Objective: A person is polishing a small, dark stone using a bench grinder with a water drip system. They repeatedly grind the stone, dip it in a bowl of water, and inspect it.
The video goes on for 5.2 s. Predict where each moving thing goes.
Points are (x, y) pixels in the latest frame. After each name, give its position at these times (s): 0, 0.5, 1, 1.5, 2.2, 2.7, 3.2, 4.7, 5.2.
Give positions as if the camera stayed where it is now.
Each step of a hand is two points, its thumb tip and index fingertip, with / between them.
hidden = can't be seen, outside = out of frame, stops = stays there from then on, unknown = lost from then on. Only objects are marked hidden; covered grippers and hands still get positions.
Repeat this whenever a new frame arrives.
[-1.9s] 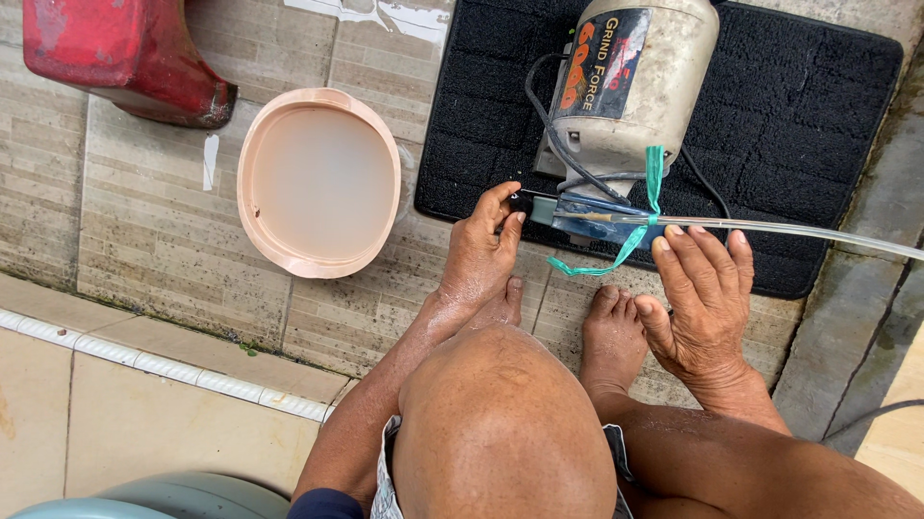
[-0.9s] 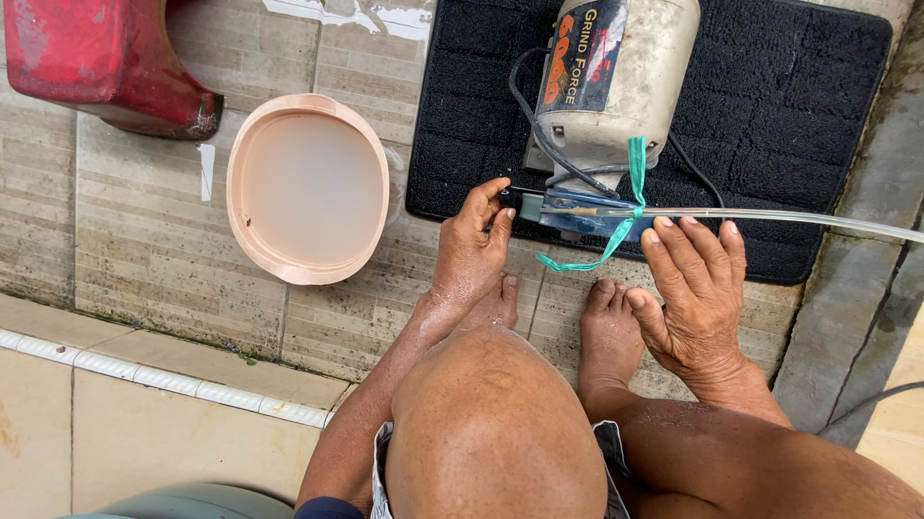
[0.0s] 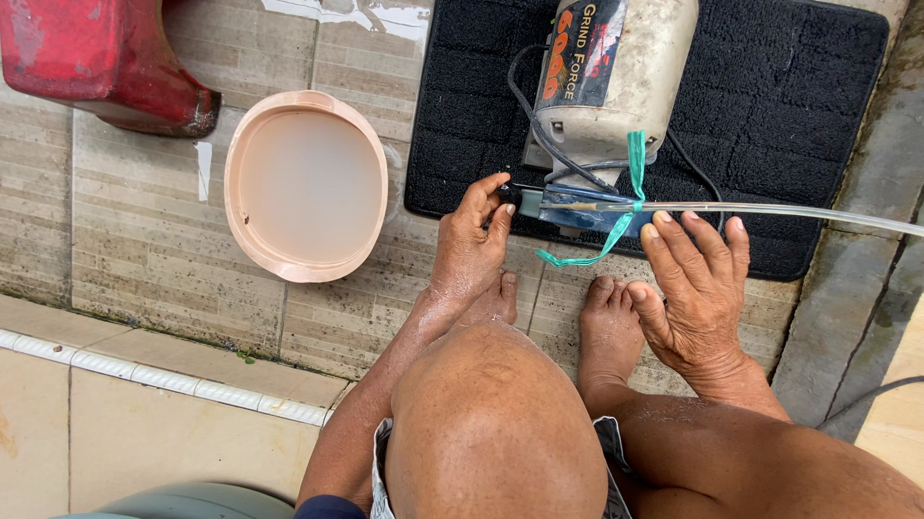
small dark stone: (510, 193) (510, 192) (509, 192) (511, 193) (511, 190) (511, 187) (511, 189) (472, 196) (465, 207)
left hand: (508, 208)/(508, 177) (509, 207)/(507, 174) (510, 207)/(508, 174) (509, 209)/(510, 175) (508, 204)/(508, 170) (507, 202)/(507, 168) (508, 203)/(508, 169) (468, 210)/(469, 172) (464, 208)/(462, 180)

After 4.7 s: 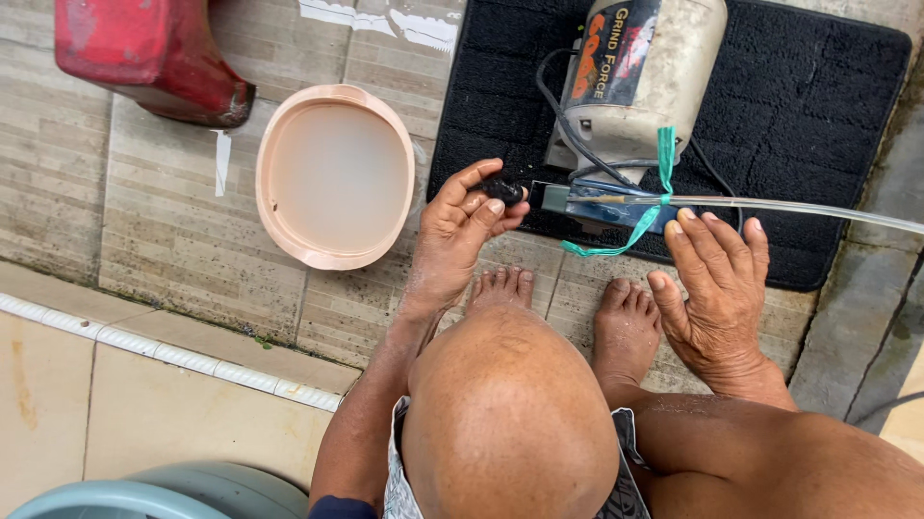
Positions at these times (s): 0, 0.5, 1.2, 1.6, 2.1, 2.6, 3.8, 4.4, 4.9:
small dark stone: (501, 189) (494, 198) (511, 187) (523, 185) (533, 180) (529, 180) (538, 183) stops
left hand: (497, 201)/(498, 165) (494, 199)/(492, 172) (504, 199)/(505, 160) (519, 195)/(522, 167) (533, 194)/(533, 161) (528, 195)/(530, 164) (534, 197)/(537, 163) stops

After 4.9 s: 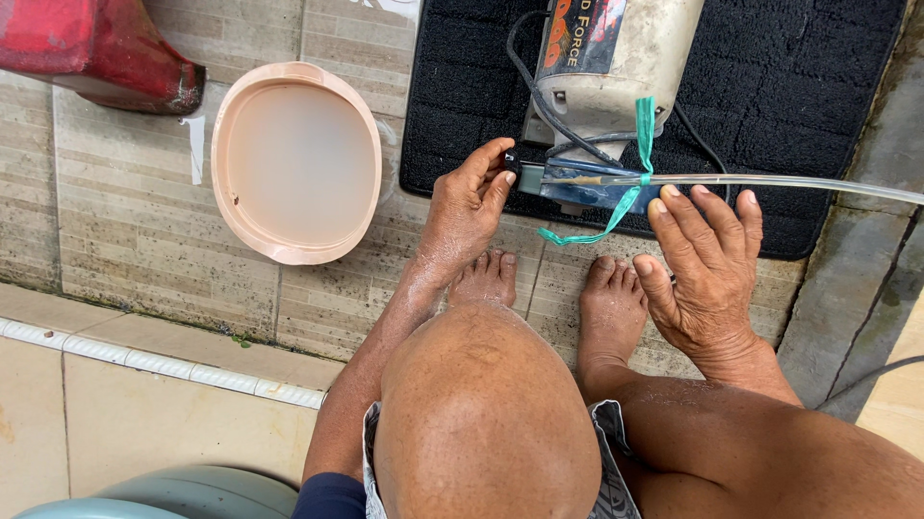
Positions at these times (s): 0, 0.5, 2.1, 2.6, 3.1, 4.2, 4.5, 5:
small dark stone: (511, 160) (511, 160) (331, 174) (247, 158) (182, 139) (352, 171) (398, 175) (486, 169)
left hand: (508, 177)/(512, 142) (508, 177)/(512, 142) (341, 180)/(333, 161) (240, 153)/(226, 148) (167, 168)/(121, 99) (343, 190)/(343, 134) (390, 187)/(392, 147) (485, 185)/(483, 156)

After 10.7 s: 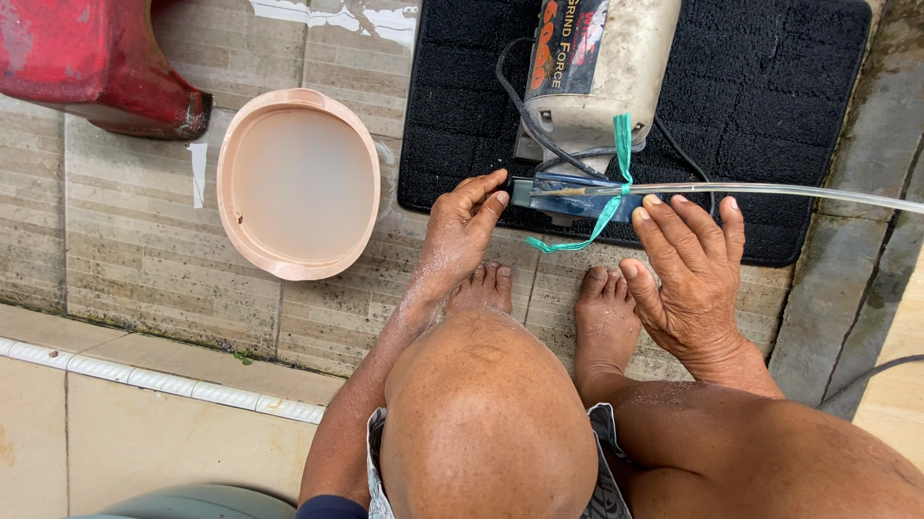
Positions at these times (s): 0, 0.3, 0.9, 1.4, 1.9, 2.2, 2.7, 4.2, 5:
small dark stone: (505, 185) (501, 181) (417, 195) (402, 221) (331, 207) (303, 201) (329, 212) (373, 203) (465, 184)
left hand: (504, 195)/(505, 171) (494, 197)/(494, 162) (393, 185)/(416, 170) (384, 236)/(397, 189) (323, 223)/(338, 215) (306, 216)/(289, 176) (322, 233)/(317, 178) (356, 219)/(368, 167) (454, 191)/(465, 158)
right hand: (624, 262)/(637, 214) (625, 261)/(638, 214) (634, 251)/(638, 211) (635, 251)/(641, 208) (634, 246)/(640, 203) (637, 239)/(643, 198) (627, 257)/(637, 198) (625, 271)/(641, 201) (620, 269)/(636, 207)

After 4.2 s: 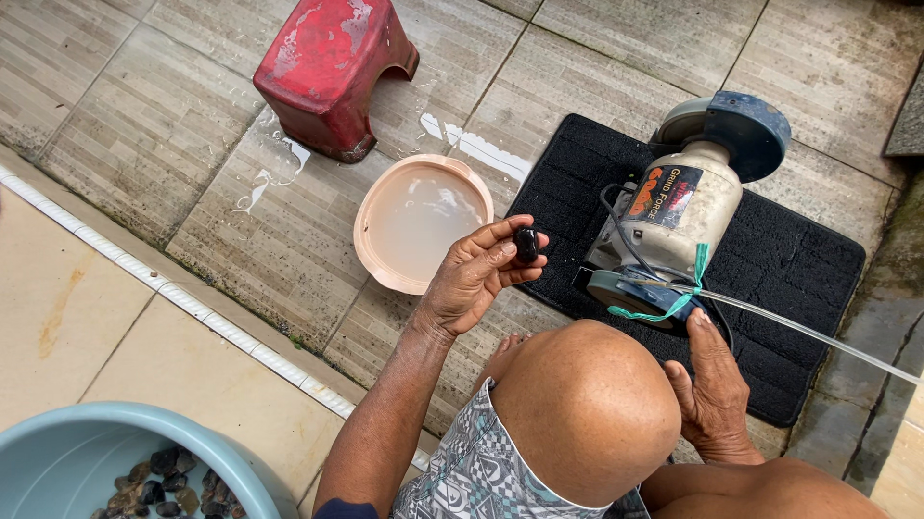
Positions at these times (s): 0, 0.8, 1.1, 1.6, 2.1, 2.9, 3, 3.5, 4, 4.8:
small dark stone: (525, 244) (570, 261) (575, 264) (583, 276) stops
left hand: (514, 249)/(529, 221) (563, 262)/(574, 245) (570, 267)/(580, 251) (579, 280)/(583, 262) stops

